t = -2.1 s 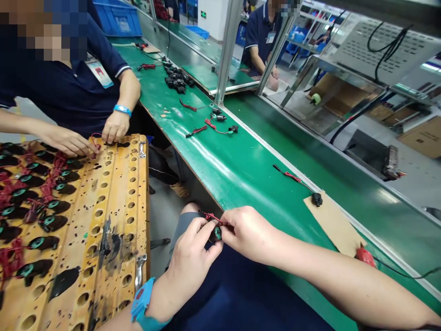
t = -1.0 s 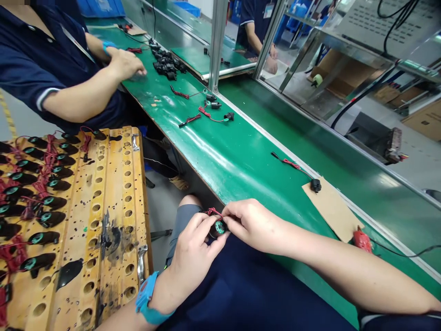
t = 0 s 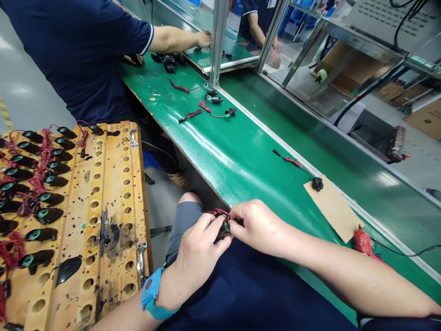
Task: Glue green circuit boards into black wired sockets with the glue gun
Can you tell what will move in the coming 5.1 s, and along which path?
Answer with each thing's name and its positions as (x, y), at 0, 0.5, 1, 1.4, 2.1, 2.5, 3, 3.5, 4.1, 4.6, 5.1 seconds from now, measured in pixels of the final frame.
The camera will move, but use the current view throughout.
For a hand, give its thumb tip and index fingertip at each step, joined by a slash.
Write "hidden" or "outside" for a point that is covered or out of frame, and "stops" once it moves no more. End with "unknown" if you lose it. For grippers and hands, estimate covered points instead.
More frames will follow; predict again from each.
black socket with green circuit board and red wires: (224, 228) (224, 226) (221, 230) (227, 232) (239, 235) (235, 235) (228, 236) (210, 239) (217, 245) (148, 281) (9, 319)
left hand: (225, 231)/(229, 218) (230, 232)/(228, 216) (228, 235)/(225, 216) (233, 237)/(232, 216) (236, 240)/(241, 229) (238, 241)/(239, 226) (233, 242)/(235, 223) (215, 242)/(217, 223) (217, 250)/(224, 235) (162, 278)/(151, 263) (21, 297)/(24, 304)
right hand: (234, 221)/(235, 230) (244, 215)/(241, 222) (273, 176)/(272, 186) (248, 225)/(246, 230) (248, 234)/(252, 239) (256, 228)/(252, 234) (251, 225)/(253, 231) (233, 257)/(225, 237) (223, 267)/(213, 247) (216, 253)/(199, 238) (214, 232)/(207, 217)

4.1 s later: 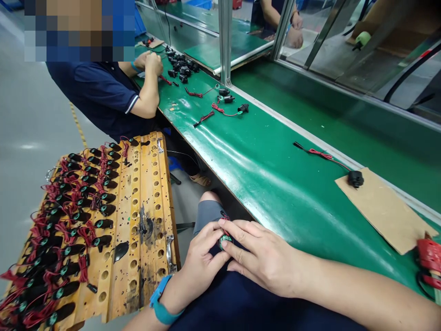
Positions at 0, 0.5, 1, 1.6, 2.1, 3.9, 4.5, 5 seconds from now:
black socket with green circuit board and red wires: (225, 242) (168, 268) (88, 280) (101, 264) (97, 265) hidden hidden hidden
black socket with green circuit board and red wires: (243, 109) (243, 109) (243, 109) (243, 109) (243, 109) hidden (255, 142) (307, 211)
left hand: (227, 246)/(233, 233) (179, 266)/(171, 253) (93, 267)/(96, 272) (104, 257)/(99, 264) (87, 288)/(82, 295) (236, 109)/(246, 105) (256, 144)/(262, 144) (309, 204)/(307, 204)
right hand: (230, 263)/(222, 244) (226, 249)/(208, 235) (228, 229)/(220, 214) stops

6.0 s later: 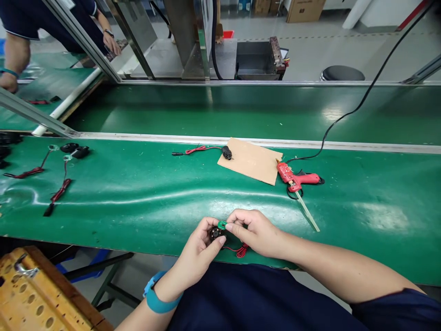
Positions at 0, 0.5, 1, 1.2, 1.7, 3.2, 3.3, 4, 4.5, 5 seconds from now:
black socket with green circuit board and red wires: (216, 234) (218, 240) (223, 244) (224, 246) (225, 252) (263, 167) stops
red hot glue gun: (291, 177) (291, 177) (291, 177) (291, 177) (291, 177) (306, 172) (302, 175) (285, 186) (288, 189) (289, 189)
left hand: (225, 237)/(221, 230) (233, 242)/(218, 234) (232, 252)/(230, 231) (238, 253)/(227, 241) (225, 239)/(230, 248) (264, 167)/(263, 173) (265, 167)/(264, 173) (263, 170)/(262, 176) (263, 170)/(263, 176) (259, 174)/(263, 179)
right hand: (228, 227)/(230, 233) (229, 231)/(231, 239) (228, 237)/(231, 244) (228, 239)/(231, 246) (232, 240)/(236, 250) (308, 183)/(300, 173) (304, 186)/(297, 175) (291, 192)/(283, 182) (294, 193)/(285, 184) (298, 193)/(286, 183)

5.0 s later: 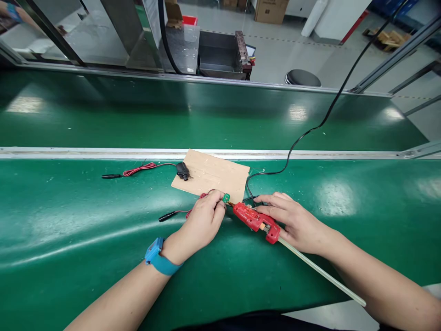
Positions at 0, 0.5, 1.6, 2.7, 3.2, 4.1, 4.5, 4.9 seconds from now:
black socket with green circuit board and red wires: (223, 205) (217, 207) (186, 309) (189, 306) (194, 302) stops
red hot glue gun: (256, 222) (262, 206) stops
left hand: (222, 202)/(227, 208) (219, 205)/(223, 213) (200, 312)/(198, 295) (198, 312)/(205, 296) (201, 315)/(205, 290) (198, 310)/(205, 294) (200, 306)/(206, 297) (197, 307)/(204, 298)
right hand: (266, 224)/(253, 212) (270, 209)/(257, 198) (208, 300)/(206, 312) (208, 325)/(207, 316) (215, 314)/(207, 316) (219, 314)/(219, 322) (220, 321)/(220, 322) (212, 326)/(217, 324)

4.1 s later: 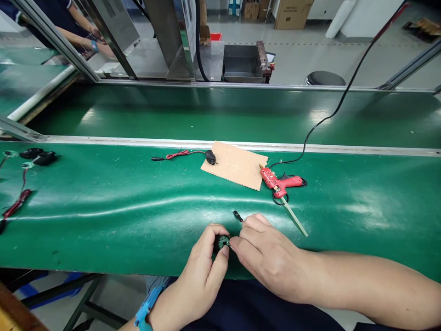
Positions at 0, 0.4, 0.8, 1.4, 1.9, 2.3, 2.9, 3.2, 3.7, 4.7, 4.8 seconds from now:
black socket with green circuit board and red wires: (221, 243) (222, 243) (221, 244) (218, 245) (215, 245) (214, 248) (211, 246) (215, 247) (219, 252) (214, 246) (213, 246)
left hand: (225, 247)/(230, 238) (227, 245)/(231, 241) (224, 249)/(229, 242) (219, 249)/(225, 243) (217, 249)/(221, 244) (216, 251)/(221, 248) (214, 253)/(217, 247) (218, 255)/(222, 243) (220, 250)/(225, 240) (219, 244)/(219, 234) (218, 243)/(218, 234)
right hand: (242, 247)/(242, 257) (243, 250)/(242, 258) (237, 253)/(240, 259) (229, 253)/(231, 261) (228, 251)/(233, 258) (223, 254)/(231, 262) (221, 249)/(226, 259) (228, 259)/(239, 267) (232, 261)/(240, 273) (235, 256)/(229, 257) (231, 260)/(225, 252)

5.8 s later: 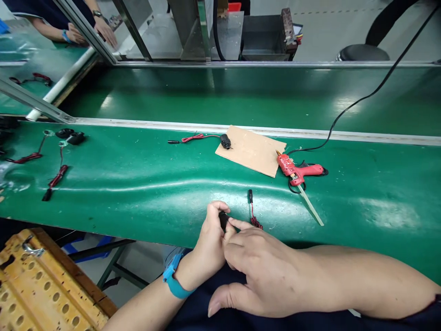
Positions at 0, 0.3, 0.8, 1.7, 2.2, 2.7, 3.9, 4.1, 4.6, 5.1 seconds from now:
black socket with green circuit board and red wires: (223, 220) (220, 220) (222, 224) (226, 233) (225, 235) (223, 237) (217, 233) (218, 232) (220, 239) (221, 236)
left hand: (231, 222)/(227, 210) (226, 220)/(224, 210) (229, 224)/(226, 214) (223, 228)/(228, 205) (228, 235)/(232, 228) (214, 221)/(230, 230) (219, 224)/(222, 230) (216, 221)/(221, 233) (223, 229)/(225, 237) (219, 223)/(225, 237)
right hand: (206, 324)/(232, 276) (209, 309)/(234, 278) (202, 292)/(221, 271) (227, 239)/(223, 229) (225, 245)/(224, 237) (222, 244)/(219, 232) (237, 206)/(239, 214) (227, 218)/(224, 223) (220, 230)/(216, 238) (228, 218)/(227, 222)

